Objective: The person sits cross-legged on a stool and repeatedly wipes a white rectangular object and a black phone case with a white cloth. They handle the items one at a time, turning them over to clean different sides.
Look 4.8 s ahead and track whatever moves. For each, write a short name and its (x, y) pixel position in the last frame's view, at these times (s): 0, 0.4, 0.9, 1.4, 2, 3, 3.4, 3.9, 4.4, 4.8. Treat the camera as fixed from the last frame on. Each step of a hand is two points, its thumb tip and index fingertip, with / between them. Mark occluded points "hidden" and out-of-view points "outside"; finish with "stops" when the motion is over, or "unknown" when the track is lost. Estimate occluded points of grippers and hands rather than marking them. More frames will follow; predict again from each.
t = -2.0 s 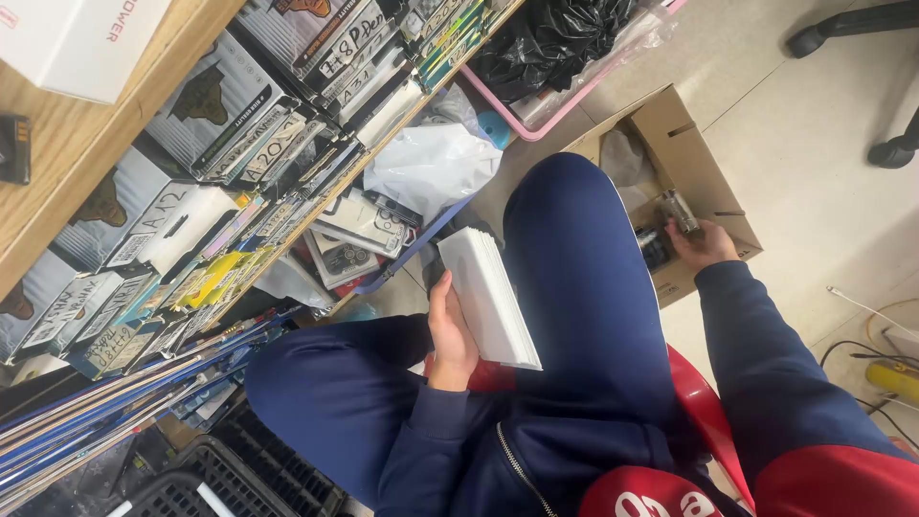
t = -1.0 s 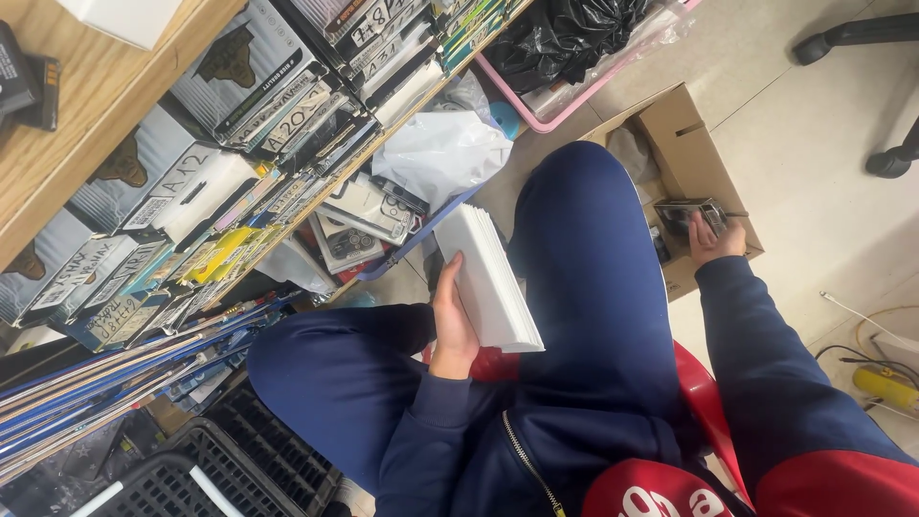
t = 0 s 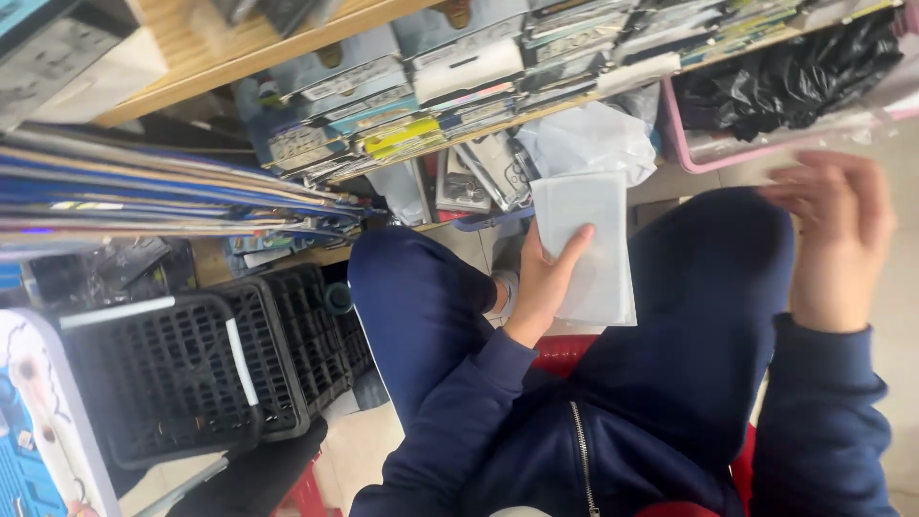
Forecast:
stack of white sleeves: (586, 247) (560, 237) (566, 249) (571, 252) (568, 247) (570, 245) (560, 239) (566, 246) stops
single white sleeve: hidden (569, 234) (582, 209) (589, 238) (588, 232) (580, 237) (567, 233) (579, 246) stops
left hand: (586, 228)/(573, 203) (568, 211)/(540, 193) (573, 205)/(564, 189) (600, 222)/(593, 247) (597, 214)/(594, 237) (579, 214)/(582, 242) (553, 194)/(565, 226) (569, 204)/(575, 237) (575, 211)/(581, 242) (578, 213)/(582, 247)
right hand: (824, 169)/(803, 162) (587, 181)/(588, 157) (623, 143)/(609, 136) (610, 160)/(601, 170) (609, 139)/(604, 149) (641, 133)/(704, 58) (590, 217)/(556, 207) (593, 230)/(570, 177) (609, 208)/(596, 153) (666, 157)/(681, 94)

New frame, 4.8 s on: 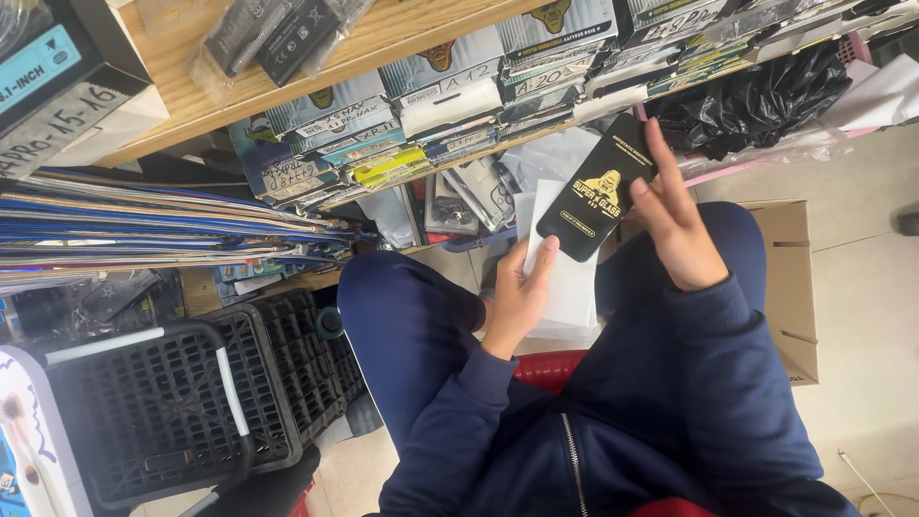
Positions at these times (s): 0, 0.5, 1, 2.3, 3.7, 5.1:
black screen protector with gold logo: (597, 188) (590, 184) (580, 177) (604, 195) (589, 183) (603, 191)
left hand: (559, 235)/(565, 267) (549, 232)/(560, 267) (537, 223)/(548, 255) (567, 237)/(571, 270) (542, 230)/(554, 255) (562, 235)/(567, 267)
right hand: (639, 180)/(648, 122) (640, 187)/(645, 132) (594, 233)/(566, 213) (648, 176)/(661, 120) (581, 243)/(547, 228) (620, 186)/(619, 134)

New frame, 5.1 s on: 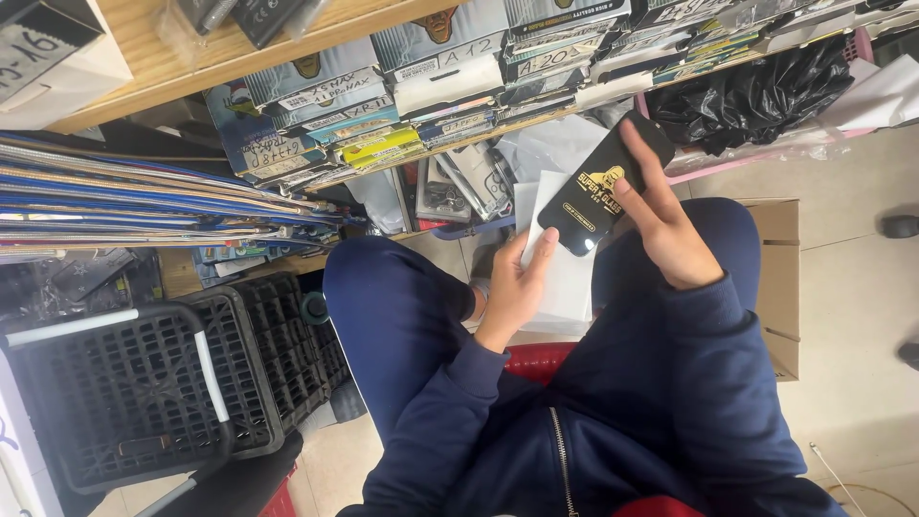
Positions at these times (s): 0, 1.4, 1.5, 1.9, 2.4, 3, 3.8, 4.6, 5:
stack of white sleeves: (551, 263) (540, 257) (541, 257) (545, 260) (549, 260) (549, 261) (531, 212) (541, 219) (539, 223)
black screen protector with gold logo: (605, 182) (581, 167) (582, 168) (593, 177) (598, 181) (601, 179) (601, 187) (618, 164) (599, 192)
single white sleeve: (564, 263) (550, 254) (551, 254) (555, 262) (561, 263) (562, 265) (558, 279) (568, 291) (564, 298)
left hand: (560, 227)/(564, 260) (535, 213)/(549, 241) (536, 212)/(549, 242) (548, 221)/(559, 245) (557, 221)/(561, 256) (555, 226)/(561, 258) (535, 227)/(552, 245) (559, 238)/(570, 220) (563, 244)/(572, 231)
right hand: (622, 178)/(624, 123) (575, 252)/(541, 239) (585, 236)/(551, 228) (584, 228)/(568, 182) (614, 184)/(625, 124) (651, 165)/(695, 117) (613, 188)/(634, 214) (628, 178)/(622, 177) (608, 206)/(599, 204)

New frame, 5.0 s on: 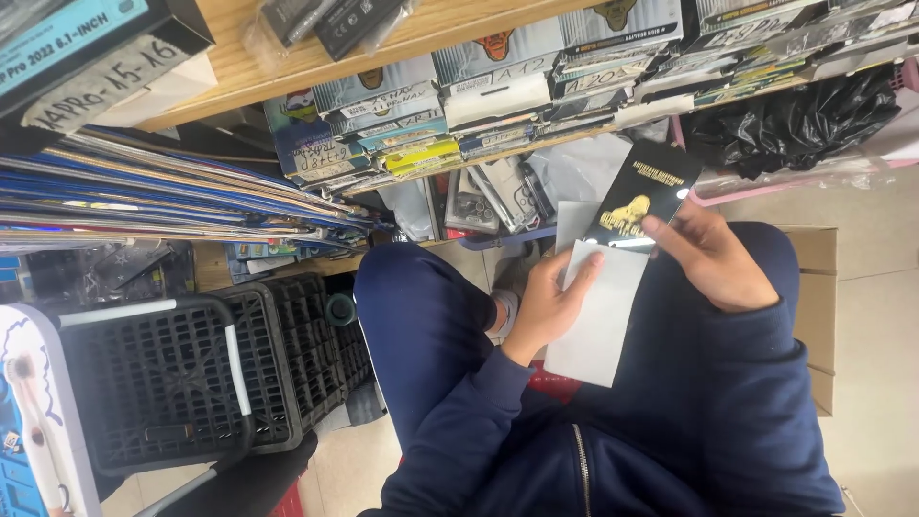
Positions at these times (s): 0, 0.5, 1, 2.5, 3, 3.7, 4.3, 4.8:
stack of white sleeves: (574, 237) (581, 238) (569, 237) (666, 322) (667, 307) (586, 272) (564, 285) (588, 296)
black screen protector with gold logo: (636, 210) (640, 221) (613, 236) hidden hidden hidden hidden hidden
single white sleeve: (596, 313) (595, 317) (593, 313) (787, 344) (733, 352) hidden hidden hidden
left hand: (599, 259)/(606, 247) (607, 263)/(615, 252) (600, 257)/(609, 245) (682, 337)/(675, 324) (679, 315)/(672, 307) (582, 261)/(594, 238) (569, 275)/(557, 238) (590, 283)/(593, 279)
right hand: (645, 223)/(635, 221) (654, 215)/(693, 133) (631, 238)/(618, 187) (805, 358)/(805, 347) (701, 370)/(711, 365) (769, 212)/(760, 209) (620, 199)/(615, 181) (543, 476)/(525, 443)

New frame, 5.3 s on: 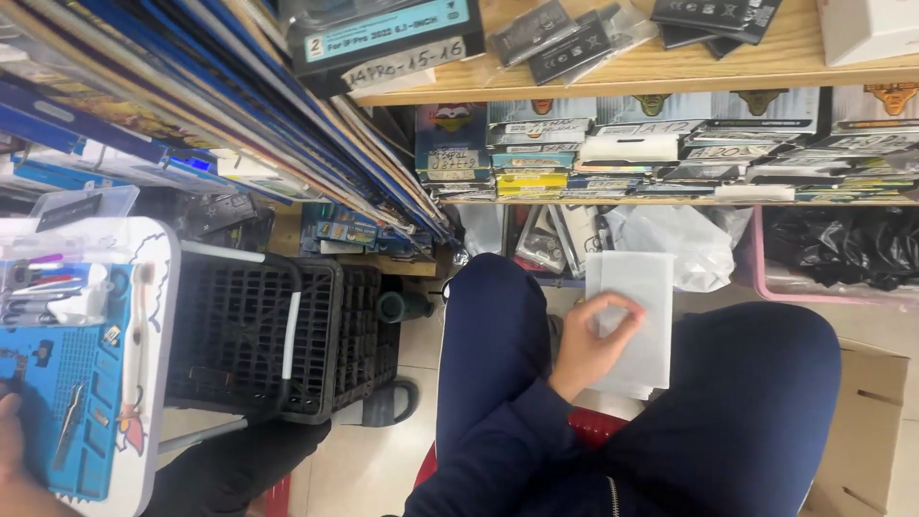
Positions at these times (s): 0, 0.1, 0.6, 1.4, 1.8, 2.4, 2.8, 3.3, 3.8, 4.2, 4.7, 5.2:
black screen protector with gold logo: hidden hidden hidden hidden (710, 268) (798, 262) (709, 270) (691, 251) (687, 251) (678, 251) (685, 256) (677, 250)
left hand: (642, 316)/(643, 315) (644, 318)/(645, 316) (653, 314)/(634, 273) (659, 299)/(660, 319) (676, 307)/(669, 326) (644, 306)/(653, 304) (661, 309)/(656, 333) (641, 289)/(643, 320) (644, 288)/(649, 309) (638, 287)/(647, 302) (641, 292)/(649, 306) (636, 283)/(647, 299)

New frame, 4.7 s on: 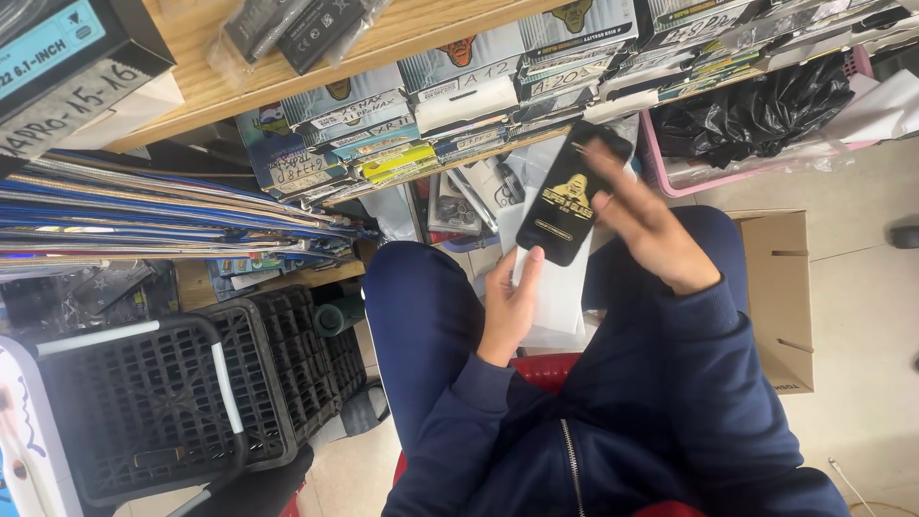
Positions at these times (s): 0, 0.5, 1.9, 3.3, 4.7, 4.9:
right hand: (597, 202)/(587, 156) (573, 237)/(546, 232) (586, 196)/(574, 158) (563, 248)/(533, 216) (599, 192)/(600, 135) (562, 253)/(533, 218)

